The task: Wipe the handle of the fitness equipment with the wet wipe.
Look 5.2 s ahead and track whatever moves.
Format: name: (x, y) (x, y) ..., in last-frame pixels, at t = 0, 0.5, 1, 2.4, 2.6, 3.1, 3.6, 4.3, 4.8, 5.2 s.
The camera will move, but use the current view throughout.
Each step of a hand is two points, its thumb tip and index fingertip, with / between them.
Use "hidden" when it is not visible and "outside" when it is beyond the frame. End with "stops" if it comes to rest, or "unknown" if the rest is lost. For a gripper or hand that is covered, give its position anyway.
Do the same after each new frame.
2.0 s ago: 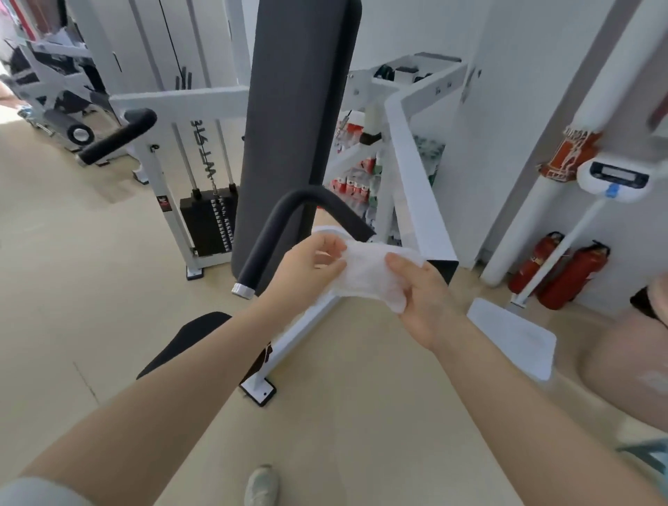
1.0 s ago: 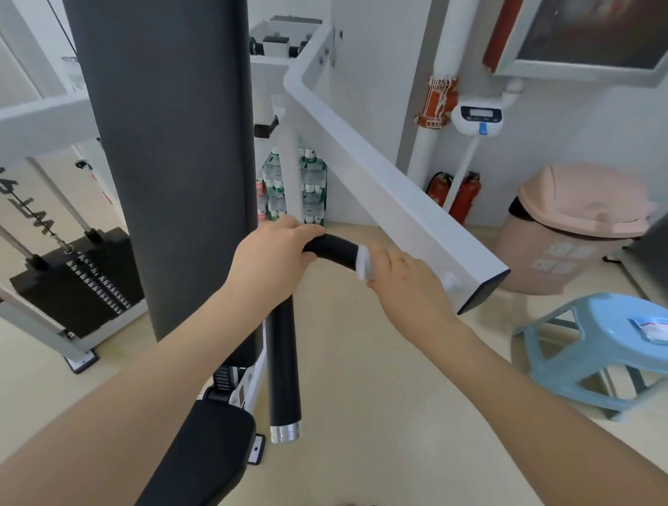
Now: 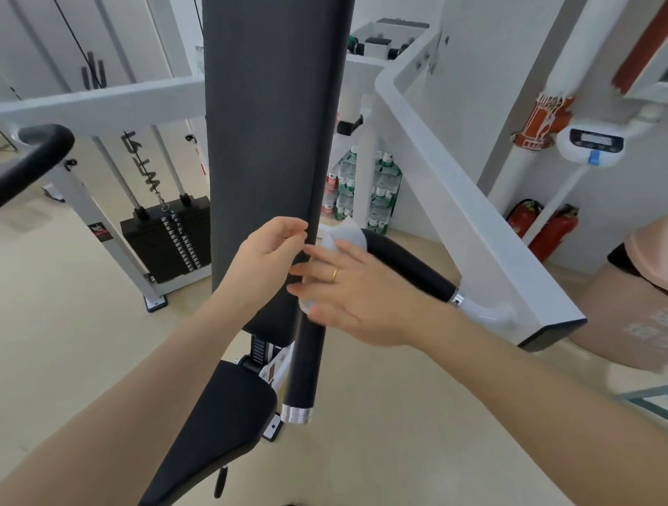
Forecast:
white wet wipe: (336, 240) (356, 243) (345, 230) (303, 382) (314, 339) (281, 386) (300, 327) (352, 240) (413, 272) (412, 273)
left hand: (297, 234)/(311, 221) (302, 253)/(318, 251) (313, 311)/(322, 298) (312, 303)/(326, 276) (314, 305)/(323, 282) (280, 271)/(290, 286) (289, 265)/(300, 273) (331, 271)/(328, 266) stops
right hand: (307, 299)/(288, 279) (380, 254)/(359, 220) (343, 263)/(320, 268) (308, 349)/(294, 349) (306, 314)/(316, 301) (275, 371)/(301, 379) (292, 342)/(297, 335) (366, 245)/(356, 221) (434, 289)/(432, 264) (438, 301)/(433, 264)

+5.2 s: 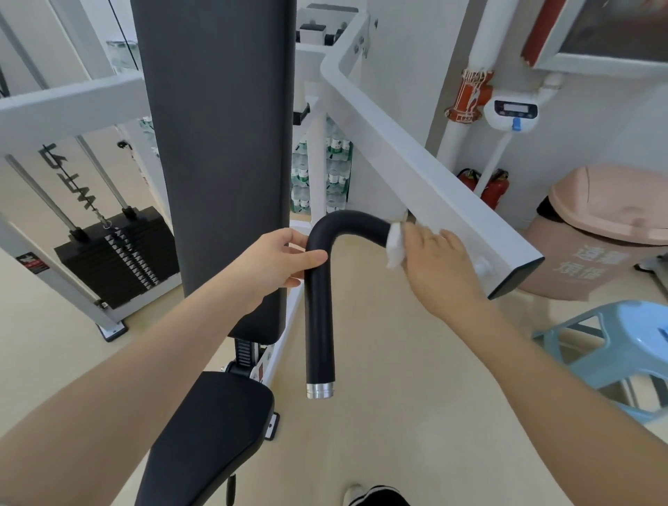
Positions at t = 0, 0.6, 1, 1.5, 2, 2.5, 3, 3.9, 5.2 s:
white wet wipe: (396, 245) (307, 298) (318, 310) (310, 276) (315, 288) (316, 281) (313, 360) (313, 278) (346, 220)
left hand: (326, 254)/(319, 249) (271, 262)/(284, 260) (265, 274)/(279, 270) (304, 287)/(316, 283) (284, 266)/(303, 263) (303, 290)/(314, 291) (279, 326)/(290, 334) (276, 316)/(294, 310) (325, 276)/(315, 236)
right hand: (422, 266)/(413, 234) (326, 273)/(309, 282) (346, 293)/(299, 292) (309, 297)/(316, 269) (316, 253)/(315, 264) (331, 255)/(325, 270) (303, 340)/(308, 354) (304, 293)/(292, 267) (372, 222)/(359, 205)

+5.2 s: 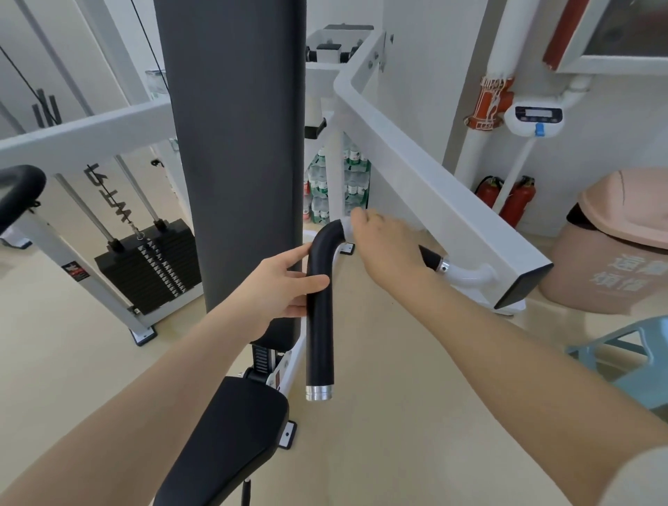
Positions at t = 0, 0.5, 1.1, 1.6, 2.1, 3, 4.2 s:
white wet wipe: (349, 228) (309, 310) (211, 346) (88, 369) outside outside hidden
left hand: (326, 282)/(319, 245) (273, 300)/(290, 288) (204, 297)/(238, 318) (84, 331)/(104, 334) outside outside outside/(9, 180)
right hand: (374, 230)/(362, 214) (293, 344)/(315, 348) (205, 321)/(178, 324) (85, 321)/(68, 322) outside outside (17, 189)/(29, 188)

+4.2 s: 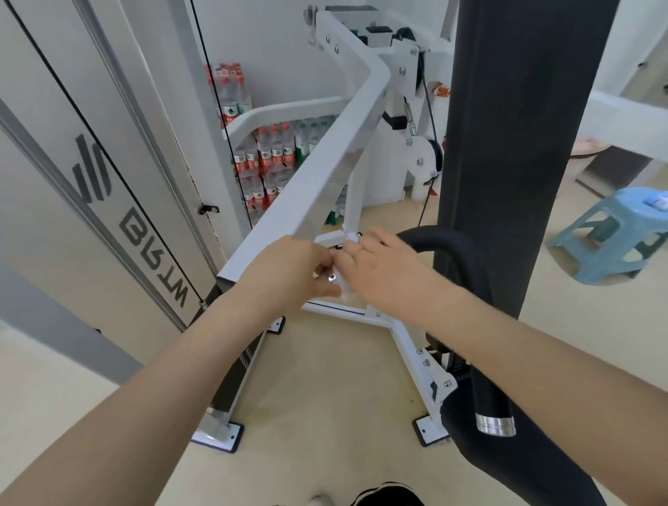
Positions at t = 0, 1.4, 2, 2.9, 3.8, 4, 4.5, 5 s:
white wet wipe: hidden (427, 264) (441, 234) (444, 241) (464, 352) (461, 356) (488, 265) (488, 303)
left hand: (343, 281)/(328, 270) (382, 255)/(374, 230) stops
right hand: (366, 274)/(360, 267) (441, 273)/(415, 275) (471, 266)/(427, 234) (438, 238)/(428, 208) (489, 355)/(463, 355) (483, 355)/(453, 356) (489, 291)/(487, 284) (485, 315)/(481, 268)

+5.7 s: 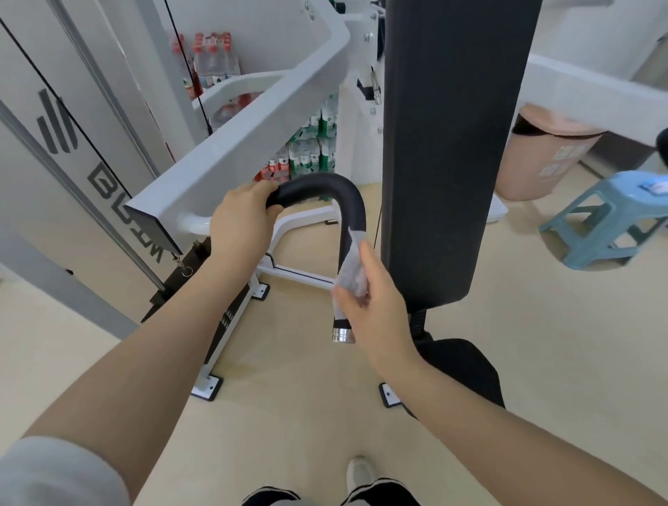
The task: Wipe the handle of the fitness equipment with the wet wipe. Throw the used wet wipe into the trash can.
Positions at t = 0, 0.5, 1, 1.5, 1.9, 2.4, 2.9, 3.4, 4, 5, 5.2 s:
white wet wipe: (351, 276) (349, 267) (347, 258) (345, 248) (366, 277) (364, 294) (369, 226) (326, 380) (443, 421) outside outside
left hand: (277, 201)/(277, 184) (275, 201)/(275, 181) (275, 201)/(274, 179) (295, 220)/(293, 177) (331, 226)/(344, 209) (343, 266)/(347, 212) (326, 247)/(347, 217) (286, 261)/(308, 248) (439, 425)/(438, 399) outside outside
right hand: (334, 283)/(360, 232) (325, 311)/(345, 311) (322, 260)/(342, 254) (328, 273)/(346, 226) (358, 248)/(346, 232) (359, 261)/(327, 268) (362, 207)/(349, 193) (309, 343)/(319, 365) (449, 380)/(430, 393) outside outside

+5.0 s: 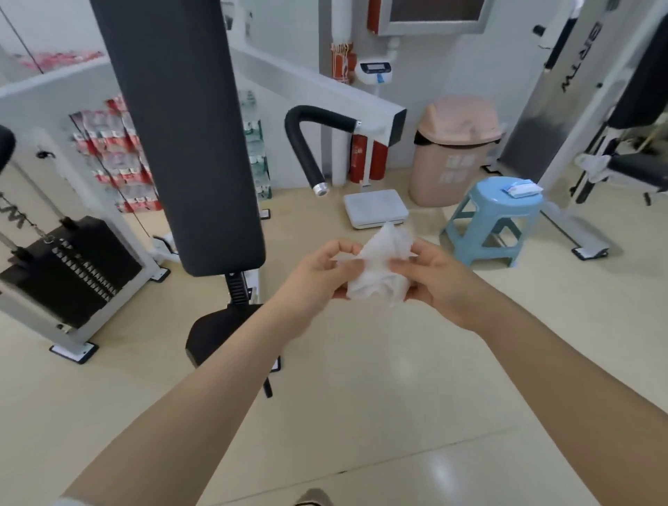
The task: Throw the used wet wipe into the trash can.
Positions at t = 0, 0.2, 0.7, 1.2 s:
white wet wipe: (380, 265) (441, 236) (482, 142) (479, 93)
left hand: (361, 265)/(366, 262) (414, 230)/(434, 228) (465, 134)/(474, 142) (476, 94)/(475, 96)
right hand: (385, 261)/(373, 250) (454, 229)/(453, 226) (490, 131)/(492, 122) (480, 95)/(482, 88)

